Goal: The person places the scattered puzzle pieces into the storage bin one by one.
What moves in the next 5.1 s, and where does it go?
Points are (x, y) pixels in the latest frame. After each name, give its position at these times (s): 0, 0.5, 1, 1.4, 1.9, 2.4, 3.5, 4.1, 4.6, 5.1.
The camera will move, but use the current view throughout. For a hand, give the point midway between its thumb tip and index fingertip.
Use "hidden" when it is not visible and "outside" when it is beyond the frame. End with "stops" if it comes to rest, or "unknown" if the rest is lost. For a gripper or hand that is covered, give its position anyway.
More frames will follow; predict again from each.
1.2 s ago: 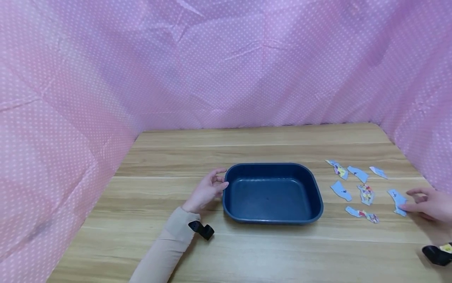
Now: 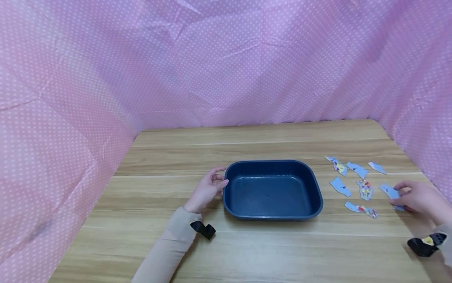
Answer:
long light blue puzzle piece: hidden hidden hidden (366, 178) (335, 168) (299, 159) (246, 161) (243, 176) (241, 183) (240, 185)

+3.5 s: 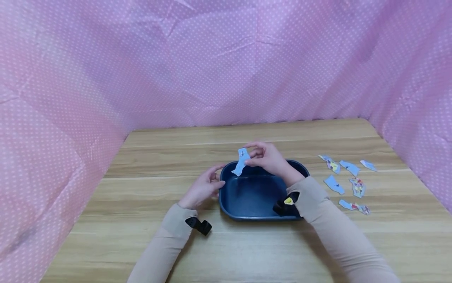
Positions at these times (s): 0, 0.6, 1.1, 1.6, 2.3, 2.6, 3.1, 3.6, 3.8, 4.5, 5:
long light blue puzzle piece: (242, 161) (238, 176) (237, 183) (235, 185) stops
right hand: (243, 155) (238, 171) (236, 180) (235, 181) (236, 186) (236, 186) (235, 177) (238, 163) (241, 156) (289, 143) (337, 158)

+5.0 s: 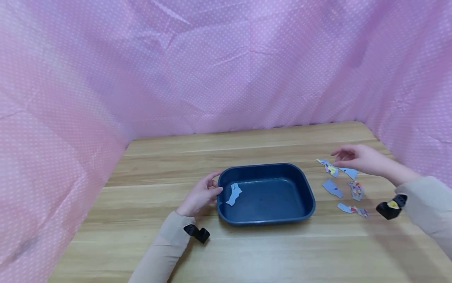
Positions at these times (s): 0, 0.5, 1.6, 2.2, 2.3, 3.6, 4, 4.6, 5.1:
colorful patterned puzzle piece: (356, 191) (356, 191) (356, 191) (354, 190) (354, 190) (353, 186) (348, 185) (338, 182) (329, 180)
right hand: (333, 160) (353, 172) (356, 183) (354, 186) (354, 187) (355, 181) unknown

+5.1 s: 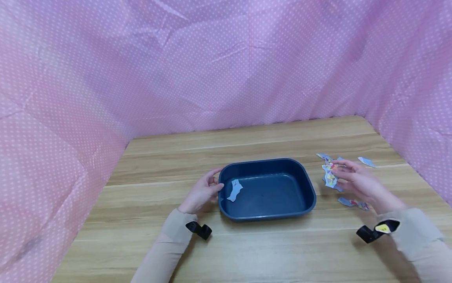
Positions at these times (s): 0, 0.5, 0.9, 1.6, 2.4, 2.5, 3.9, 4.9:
colorful patterned puzzle piece: (331, 175) (317, 171) (307, 168) (275, 150) (252, 154) (251, 156) (248, 185) (250, 186)
right hand: (334, 168) (318, 163) (307, 160) (274, 144) (252, 149) (251, 150) (245, 183) (248, 183)

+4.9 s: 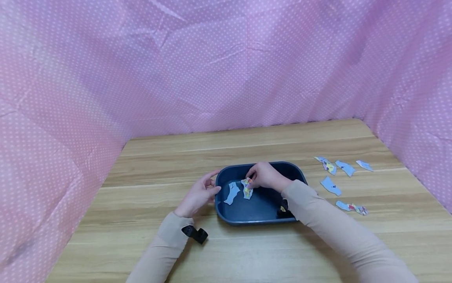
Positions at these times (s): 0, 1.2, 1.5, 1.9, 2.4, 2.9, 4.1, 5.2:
right hand: (246, 185) (245, 188) (246, 187) (244, 177) (244, 168) (257, 149) (319, 158) (330, 182)

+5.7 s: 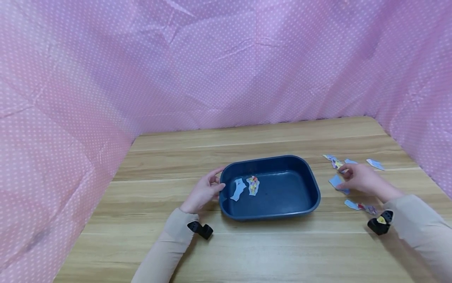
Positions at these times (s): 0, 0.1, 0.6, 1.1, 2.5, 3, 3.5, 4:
wide light blue puzzle piece: (338, 184) (338, 184) (339, 184) (339, 184) (335, 179) (327, 167) (317, 155) (293, 157)
right hand: (338, 181) (338, 181) (338, 182) (336, 181) (331, 174) (325, 162) (315, 149) (293, 153)

